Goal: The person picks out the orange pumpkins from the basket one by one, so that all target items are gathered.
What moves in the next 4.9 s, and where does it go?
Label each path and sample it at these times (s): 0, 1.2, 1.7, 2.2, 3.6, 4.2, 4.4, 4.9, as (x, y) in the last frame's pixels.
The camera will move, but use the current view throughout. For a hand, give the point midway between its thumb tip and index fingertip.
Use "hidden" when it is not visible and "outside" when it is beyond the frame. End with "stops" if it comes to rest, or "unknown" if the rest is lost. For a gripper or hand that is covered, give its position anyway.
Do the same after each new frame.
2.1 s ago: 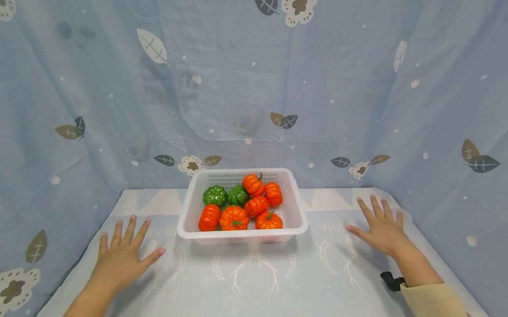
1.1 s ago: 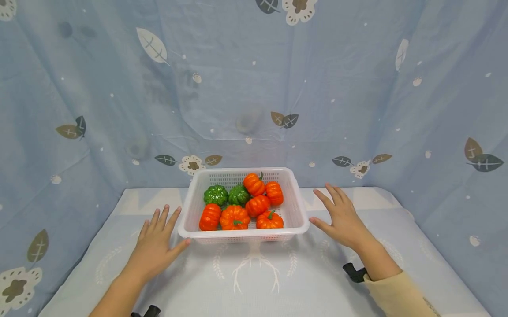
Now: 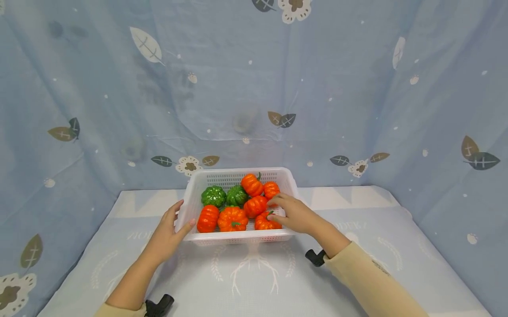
small orange pumpkin: (267, 222) (267, 223) (266, 222) (263, 222) (289, 202) (316, 187) (318, 189) (316, 193)
right hand: (265, 213) (265, 219) (263, 218) (261, 217) (292, 196) (322, 182) (325, 184) (321, 188)

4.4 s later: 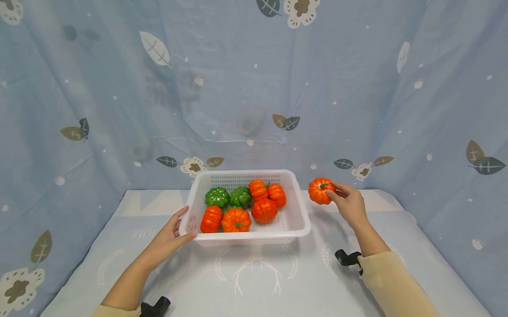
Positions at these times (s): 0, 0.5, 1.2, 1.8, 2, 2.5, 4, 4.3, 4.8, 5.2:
right hand: (328, 187) (325, 190) (327, 193) (330, 193) (332, 191) (331, 187) (264, 201) (262, 201) (261, 202) (261, 206)

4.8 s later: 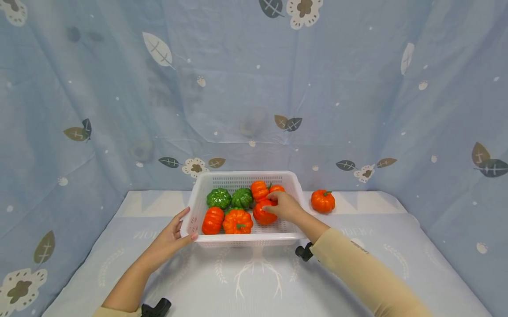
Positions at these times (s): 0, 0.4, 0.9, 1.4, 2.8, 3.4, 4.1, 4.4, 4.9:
small orange pumpkin: (265, 212) (266, 214) (268, 211) (281, 203) (353, 197) (354, 200) (348, 202) stops
right hand: (263, 204) (263, 208) (267, 205) (283, 200) (358, 195) (357, 199) (352, 200) (353, 202) (354, 205)

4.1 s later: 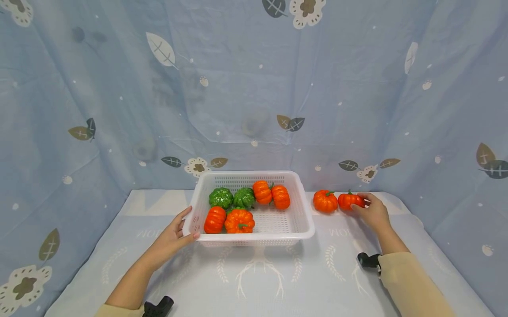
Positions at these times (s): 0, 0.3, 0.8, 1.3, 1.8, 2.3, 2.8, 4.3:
right hand: (354, 200) (356, 202) (356, 205) (355, 204) (355, 204) (356, 201) (346, 192) (274, 178)

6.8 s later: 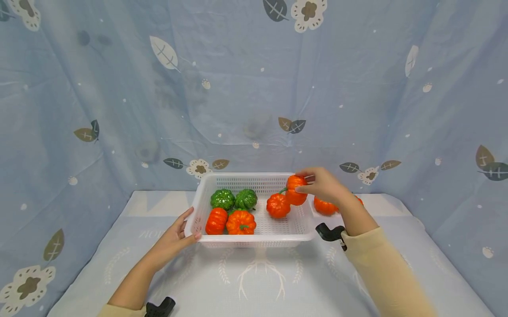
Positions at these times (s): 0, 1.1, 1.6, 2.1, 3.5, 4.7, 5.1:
small orange pumpkin: (296, 190) (361, 193) (377, 204) (382, 207) (376, 208) (372, 205) (373, 204)
right hand: (294, 183) (366, 187) (383, 198) (392, 204) (387, 209) (383, 206) (385, 202)

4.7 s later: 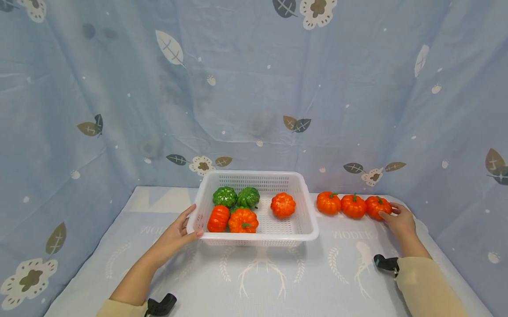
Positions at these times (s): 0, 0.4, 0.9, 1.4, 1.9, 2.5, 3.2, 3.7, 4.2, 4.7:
small orange pumpkin: (283, 205) (283, 205) (283, 205) (283, 205) (283, 205) (283, 205) (283, 207) (277, 211) (275, 211) (273, 210)
right hand: (386, 208) (389, 204) (378, 200) (351, 191) (321, 179) (282, 182) (274, 193) (273, 199) (271, 203) (269, 201)

